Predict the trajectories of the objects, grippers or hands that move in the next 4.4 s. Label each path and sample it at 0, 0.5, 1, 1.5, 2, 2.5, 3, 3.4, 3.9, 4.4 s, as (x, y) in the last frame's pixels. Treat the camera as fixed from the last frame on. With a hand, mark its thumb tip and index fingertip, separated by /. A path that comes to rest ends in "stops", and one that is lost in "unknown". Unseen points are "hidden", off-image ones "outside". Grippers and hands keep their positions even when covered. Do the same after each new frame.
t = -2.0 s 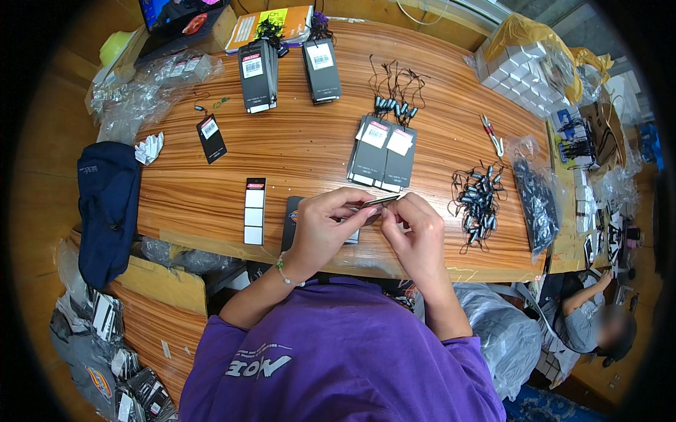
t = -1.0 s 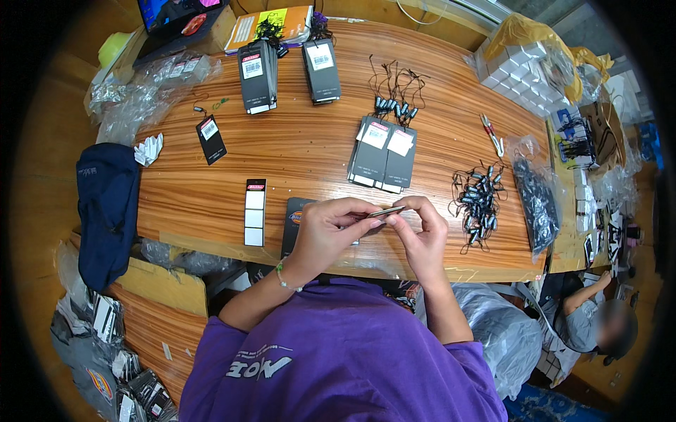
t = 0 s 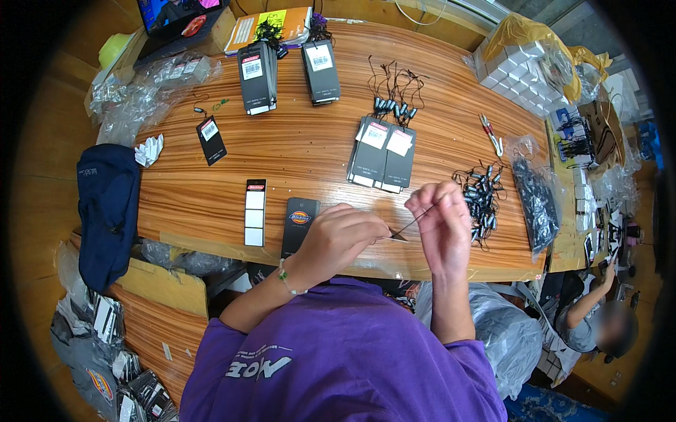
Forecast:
black hang tag with barcode label: (392, 237) (402, 241) (408, 233) (396, 221) (399, 227) (400, 229) (393, 222) (415, 236) (386, 186) (387, 190)
black cord with plastic seal: (414, 220) (431, 252) (421, 253) (409, 249) (409, 245) (409, 244) (420, 211) (416, 208) (411, 205) (406, 202)
long white label strip with black and red top: (255, 213) (251, 215) (242, 216) (392, 204) (403, 210) (371, 181) (393, 222) (376, 221) (389, 212) (405, 200)
left hand: (375, 239)/(384, 232) (258, 198)/(255, 171) (238, 204)/(231, 189) (393, 209)/(391, 195) (395, 221)/(398, 209) (394, 222)/(402, 213) (386, 217)/(394, 215) (392, 223)/(394, 215) (385, 210)/(383, 194) (379, 203)/(382, 189)
right hand: (441, 200)/(436, 200) (452, 240)/(448, 240) (441, 232)/(448, 218) (412, 210)/(423, 196) (412, 213)/(423, 199) (422, 208)/(416, 203) (499, 184)/(492, 182) (492, 178)/(483, 180) (489, 185)/(485, 171) (419, 207)/(420, 200)

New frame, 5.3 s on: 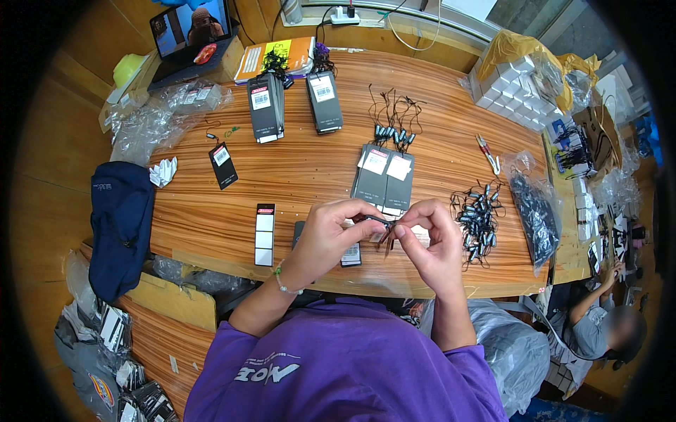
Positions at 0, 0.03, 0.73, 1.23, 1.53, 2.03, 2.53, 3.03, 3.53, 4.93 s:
black hang tag with barcode label: (389, 242) (390, 246) (382, 242) (380, 247) (382, 240) (380, 238) (383, 234) (386, 242) (434, 231) (427, 233)
black cord with plastic seal: (380, 220) (380, 221) (381, 219) (384, 232) (384, 232) (384, 234) (385, 233) (383, 230) hidden (392, 237)
long white label strip with black and red top: (377, 237) (377, 239) (377, 237) hidden hidden hidden hidden hidden (454, 236) (448, 236)
left hand: (377, 228)/(380, 221) (377, 227)/(380, 221) (379, 225)/(378, 220) (374, 232)/(376, 232) (376, 232)/(375, 232) (377, 235)/(379, 233) (377, 232)/(381, 230) (381, 235)/(389, 225) (388, 234)/(388, 227) (380, 244)/(384, 240)
right hand: (398, 229)/(406, 220) (398, 229)/(406, 219) (395, 226)/(402, 217) (389, 239)/(393, 231) (388, 235)/(387, 233) (384, 236)/(387, 232) (389, 234)/(390, 229) (390, 267)/(375, 215) (397, 240)/(399, 212) (394, 242)/(400, 220)

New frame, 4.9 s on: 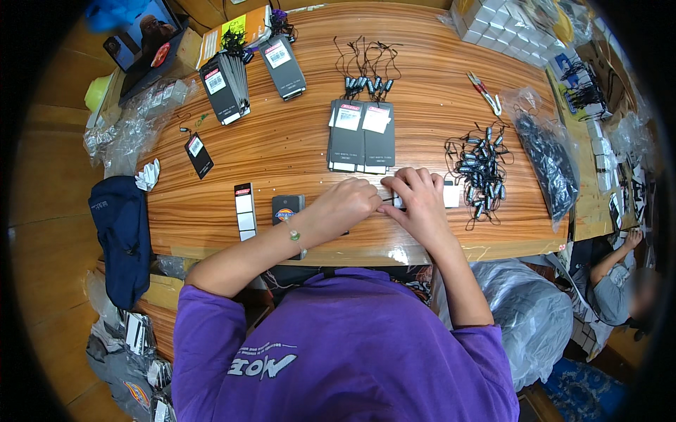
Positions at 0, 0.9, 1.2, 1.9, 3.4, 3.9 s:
black hang tag with barcode label: (423, 194) (423, 195) (410, 212) (397, 210) (350, 137) (343, 135)
black cord with plastic seal: (387, 200) (388, 200) (400, 184) (437, 143) (368, 69) (349, 77)
long white label strip with black and red top: (447, 195) (447, 195) (430, 208) (376, 247) hidden hidden
left hand: (368, 212)/(372, 207) (376, 203)/(378, 197) (399, 176)/(399, 175) (404, 198)/(388, 147) (349, 113)/(351, 97) (329, 133)/(323, 107)
right hand: (385, 208)/(389, 182) (388, 209)/(388, 188) (394, 210)/(390, 195) (439, 148)/(421, 144) (394, 11)/(386, 6) (374, 33)/(377, 34)

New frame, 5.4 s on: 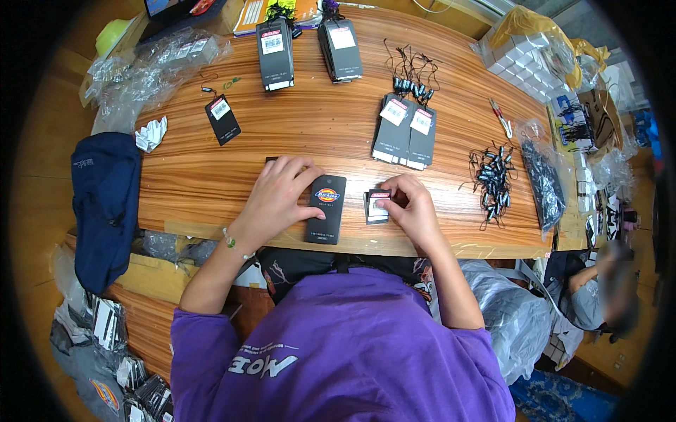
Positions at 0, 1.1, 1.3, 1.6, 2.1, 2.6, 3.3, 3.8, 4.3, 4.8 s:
black hang tag with logo: (325, 209) (343, 208) (345, 210) (358, 223) (431, 213) (414, 228) (388, 164) (402, 158) (412, 156) (424, 152)
small barcode tag: (378, 205) (338, 195) (341, 198) (356, 215) (434, 207) (418, 222) (392, 153) (405, 150) (413, 154) (424, 153)
black cord with plastic seal: hidden (486, 175) (488, 174) (506, 174) (483, 198) (461, 204) (453, 163) (438, 169) (423, 175) (406, 182)
left hand: (322, 210)/(319, 171) (325, 197)/(328, 170) (329, 202)/(333, 177) (344, 214)/(354, 197) (422, 204)/(431, 201) (415, 217)/(422, 210) (384, 154)/(389, 140) (392, 150)/(392, 135) (400, 159)/(403, 144) (406, 166)/(415, 150)
right hand: (380, 204)/(385, 191) (493, 177)/(493, 172) (493, 176)/(497, 172) (512, 177)/(514, 176) (492, 198)/(491, 185) (509, 219)/(509, 210) (496, 164)/(497, 164) (417, 160)/(422, 159) (421, 159)/(424, 160) (425, 158)/(435, 160)

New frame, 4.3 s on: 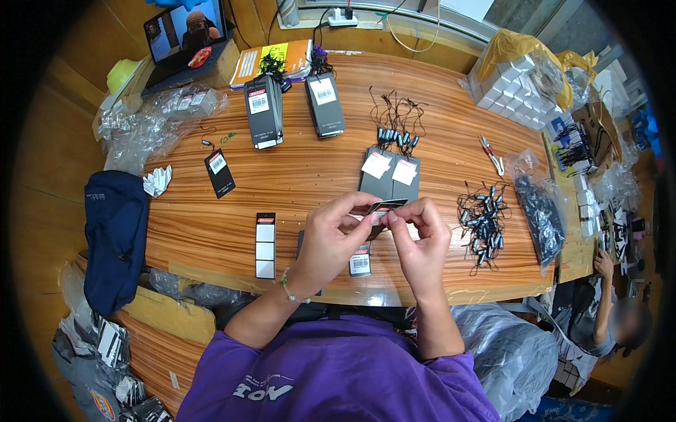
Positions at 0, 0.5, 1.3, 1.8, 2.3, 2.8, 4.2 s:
black hang tag with logo: (382, 215) (393, 210) (378, 223) (373, 216) (376, 211) (384, 204) (380, 235)
black cord with plastic seal: (396, 232) (379, 240) (381, 241) (377, 242) (381, 232) (378, 234) (392, 216)
left hand: (374, 217)/(376, 203) (378, 225)/(385, 209) (373, 218)/(379, 197) (363, 213)/(368, 187) (367, 213)/(371, 190) (371, 219)/(377, 201) (387, 229)/(396, 207)

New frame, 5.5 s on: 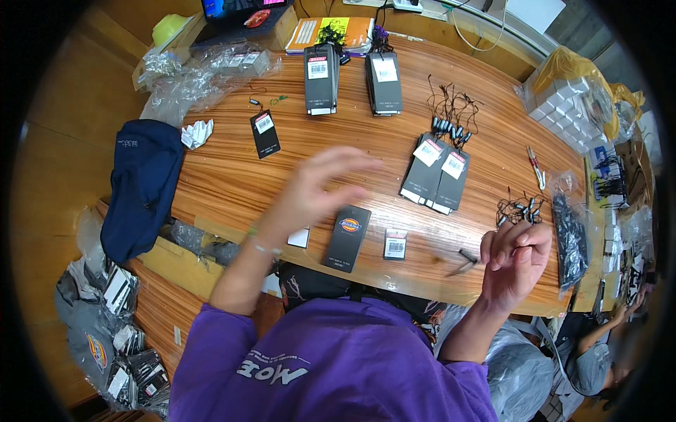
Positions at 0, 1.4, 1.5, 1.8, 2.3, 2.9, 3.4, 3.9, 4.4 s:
black hang tag with logo: hidden (461, 229) (461, 229) (458, 233) (452, 238) (449, 246) (447, 178) (453, 228) (445, 235)
black cord with plastic seal: (468, 257) (450, 215) (450, 215) (455, 214) (463, 211) (474, 208) (467, 225) (459, 239) (452, 252)
long white label strip with black and red top: (299, 234) (458, 206) (458, 206) (460, 213) (469, 220) (433, 223) (441, 204) (461, 228) (461, 214)
left hand: (372, 201)/(382, 168) (442, 211)/(451, 197) (442, 212)/(451, 198) (449, 216)/(458, 205) (450, 228)/(465, 225) (438, 212)/(446, 210) (454, 232)/(450, 201) (450, 234)/(454, 222) (447, 223)/(449, 210)
right hand: (528, 249)/(522, 239) (460, 213)/(463, 216) (459, 214)/(462, 216) (461, 213)/(463, 216) (471, 227)/(471, 226) (532, 199)/(523, 193) (509, 207)/(503, 203) (504, 193)/(498, 192) (503, 179)/(492, 180)

